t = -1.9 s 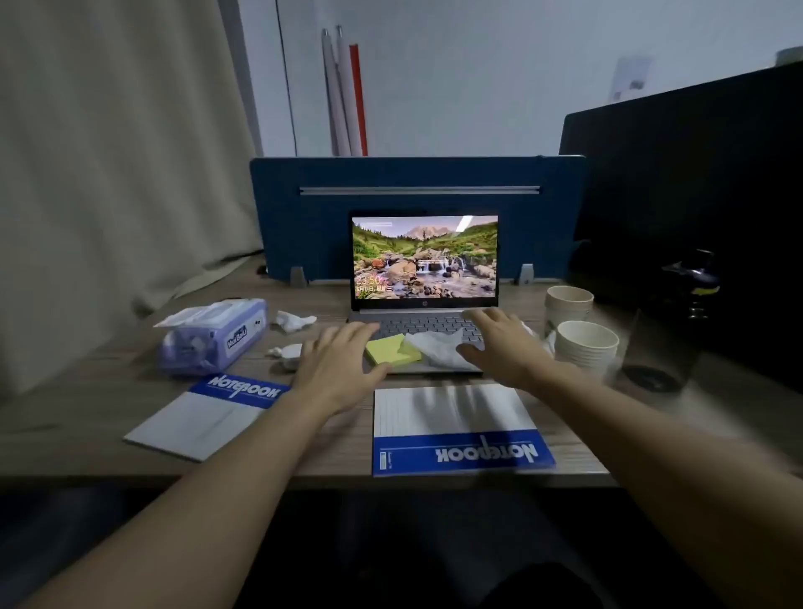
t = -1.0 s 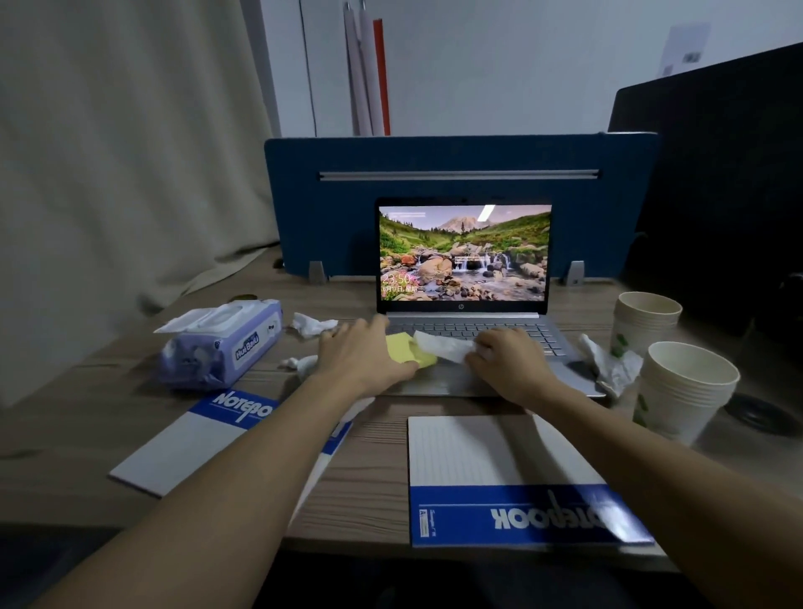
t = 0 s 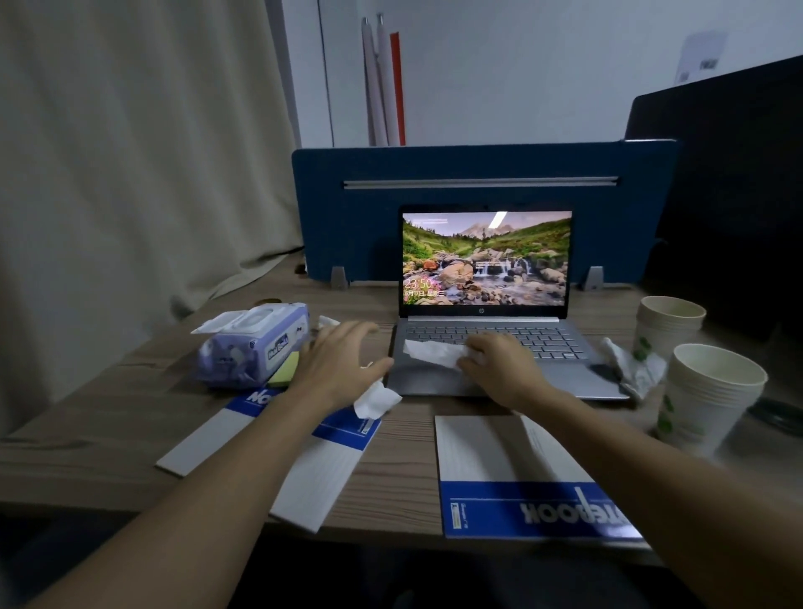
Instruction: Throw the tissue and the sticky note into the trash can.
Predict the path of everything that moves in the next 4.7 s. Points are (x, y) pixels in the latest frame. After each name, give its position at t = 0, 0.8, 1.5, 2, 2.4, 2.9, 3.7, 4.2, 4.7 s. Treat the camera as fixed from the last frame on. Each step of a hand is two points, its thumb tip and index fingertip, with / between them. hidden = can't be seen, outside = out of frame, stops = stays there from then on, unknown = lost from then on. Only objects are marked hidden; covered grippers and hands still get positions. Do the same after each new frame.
white tissue: (435, 353) (464, 346) (447, 351) (434, 339) (420, 342) (399, 337) (406, 339) (407, 337) (408, 345)
crumpled white tissue: (634, 369) (634, 369) (561, 325) (461, 327) hidden hidden hidden hidden hidden
small crumpled white tissue: (327, 323) (327, 323) (327, 323) (327, 323) (327, 323) (348, 323) (368, 308) (397, 318) hidden
left hand: (391, 357)/(376, 325) (442, 345)/(443, 347) (424, 351)/(427, 353) (432, 343)/(436, 345) (405, 363)/(426, 342) (342, 322)/(350, 305) (374, 310)/(380, 310) (418, 327)/(418, 313) (409, 339)/(391, 282)
right hand: (460, 357)/(475, 368) (546, 365)/(558, 348) (547, 352)/(551, 314) (442, 360)/(446, 325) (430, 336)/(433, 344) (423, 337)/(404, 331) (417, 327)/(415, 329) (413, 324)/(419, 325) (397, 328)/(396, 319)

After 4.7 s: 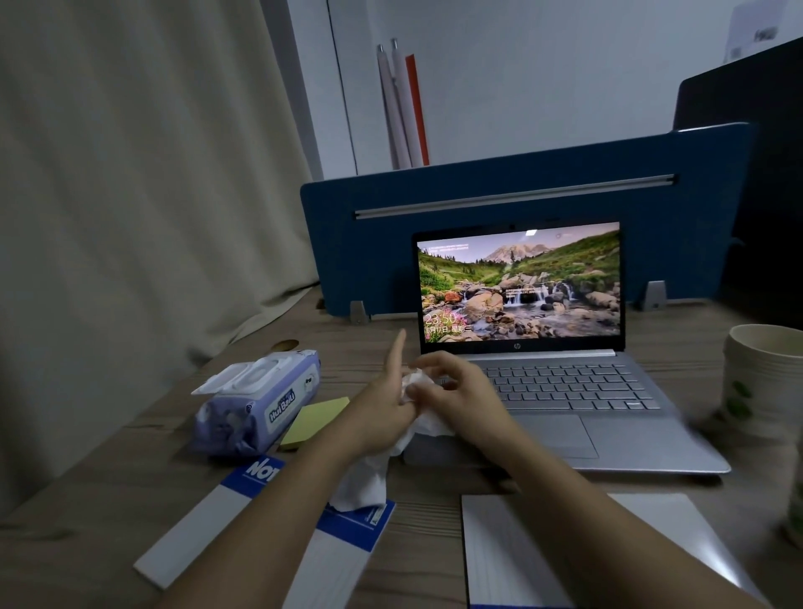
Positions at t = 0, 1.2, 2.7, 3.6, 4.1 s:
white tissue: (424, 402) (418, 410) (414, 384) outside outside
white tissue: (363, 483) (360, 463) (392, 392) hidden hidden
left hand: (426, 394)/(401, 326) (355, 442)/(364, 434) (388, 370)/(408, 347) outside outside
right hand: (410, 382)/(409, 371) (433, 379)/(433, 381) (429, 366)/(426, 359) outside outside

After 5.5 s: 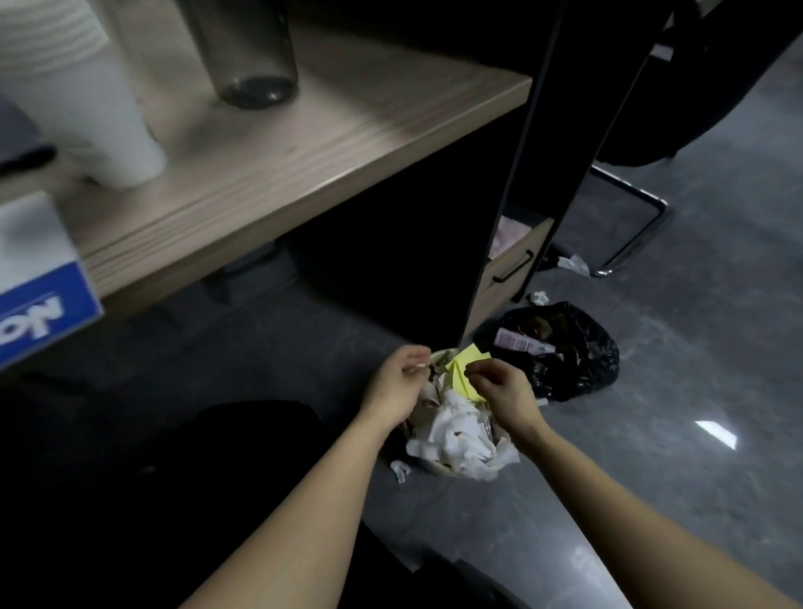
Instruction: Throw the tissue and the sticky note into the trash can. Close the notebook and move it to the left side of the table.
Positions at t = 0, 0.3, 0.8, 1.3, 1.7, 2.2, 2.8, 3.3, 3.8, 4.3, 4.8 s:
blue and white notebook: (31, 283) (31, 283) (31, 283) (31, 283) (35, 319) (39, 320) outside outside outside outside outside
left hand: (424, 370)/(431, 353) (372, 334)/(376, 316) (148, 236)/(139, 196) outside outside outside outside outside unknown
right hand: (473, 379)/(464, 372) (435, 319)/(430, 316) (252, 237)/(244, 234) outside outside outside outside outside outside outside outside

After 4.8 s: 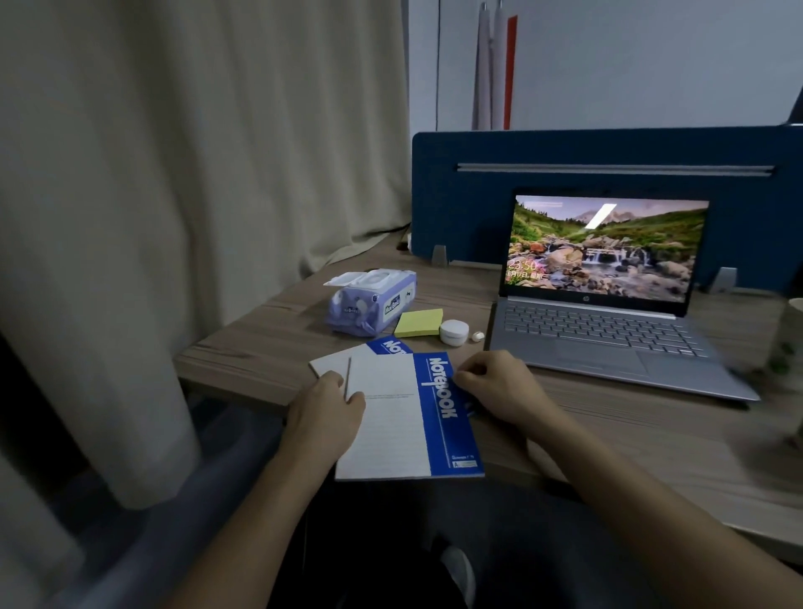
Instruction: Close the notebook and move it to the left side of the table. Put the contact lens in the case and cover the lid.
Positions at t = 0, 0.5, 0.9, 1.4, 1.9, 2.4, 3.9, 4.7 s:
blue and white notebook: (404, 413) (411, 414) (439, 358) (489, 320) (432, 341) (388, 390) (380, 379) (380, 379)
blue and white notebook: (358, 355) (371, 340) (430, 359) (476, 326) (422, 346) (388, 398) hidden hidden
white earbud case: (454, 331) (454, 331) (454, 331) (454, 331) (454, 331) (454, 331) (461, 327) (471, 330)
left hand: (357, 390)/(339, 389) (370, 387)/(354, 369) (399, 342)/(388, 320) (446, 325)/(445, 318) (395, 353)/(386, 346) (336, 383)/(337, 378) (465, 335)/(466, 308) (468, 323)/(468, 309)
right hand: (452, 371)/(453, 374) (469, 384)/(465, 392) (489, 345)/(490, 339) (538, 335)/(532, 327) (475, 361)/(468, 344) (428, 379)/(425, 366) (492, 325)/(487, 321) (491, 328)/(485, 316)

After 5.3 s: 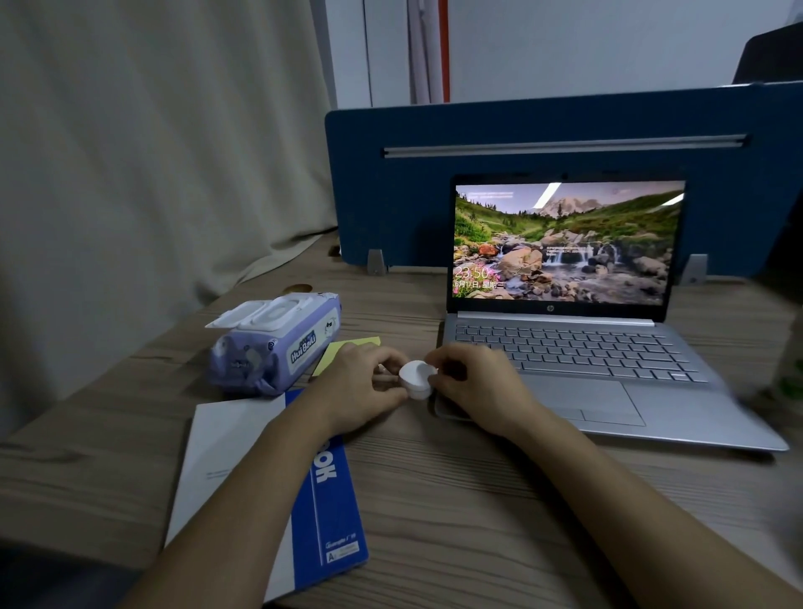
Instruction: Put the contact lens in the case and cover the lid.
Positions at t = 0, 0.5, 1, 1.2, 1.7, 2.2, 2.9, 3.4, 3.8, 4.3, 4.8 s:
white earbud case: (417, 379) (424, 366) (420, 356) (420, 355) (423, 358) (396, 346) (390, 345) (404, 356) (365, 321) (344, 305) (366, 323)
white earbud: hidden hidden hidden hidden hidden (427, 371) (427, 371) (427, 371) (427, 371) (378, 363) (407, 324)
left hand: (412, 392)/(411, 368) (417, 378)/(418, 347) (425, 378)/(421, 338) (424, 376)/(422, 337) (428, 369)/(417, 345) (400, 348)/(381, 323) (405, 374)/(382, 318) (415, 392)/(394, 322) (386, 344)/(348, 298) (368, 328)/(324, 295) (388, 346)/(348, 301)
right hand: (433, 374)/(425, 360) (426, 372)/(427, 352) (422, 356)/(428, 349) (436, 352)/(431, 347) (458, 342)/(443, 341) (453, 352)/(442, 345) (429, 341)/(422, 335) (424, 363)/(409, 358) (423, 354)/(415, 347) (375, 364)/(382, 361) (411, 323)/(415, 334)

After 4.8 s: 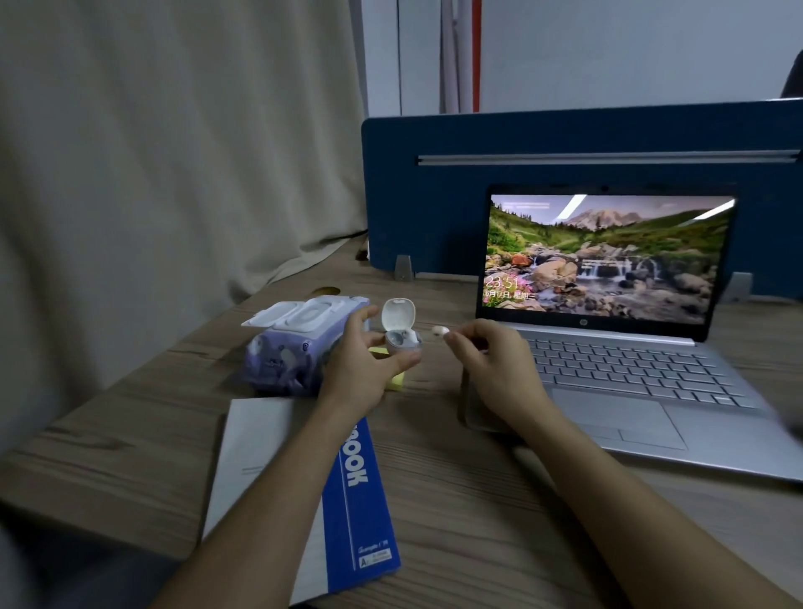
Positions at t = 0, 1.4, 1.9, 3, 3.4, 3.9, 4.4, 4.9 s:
white earbud case: (400, 329) (430, 346) (428, 345) (435, 357) (425, 363) (427, 388) stops
white earbud: (440, 331) (427, 353) (423, 350) hidden hidden hidden hidden hidden
left hand: (420, 353)/(381, 306) (446, 378)/(421, 325) (443, 378)/(418, 324) (443, 377)/(424, 322) (435, 378)/(428, 348) (434, 378)/(420, 353) (310, 305)/(281, 286) (292, 323)/(254, 284)
right hand: (445, 332)/(448, 343) (435, 344)/(442, 363) (461, 348)/(435, 351) (473, 328)/(450, 347) (442, 361)/(433, 355) (460, 364)/(438, 368) (443, 362)/(424, 356) (431, 364)/(416, 354)

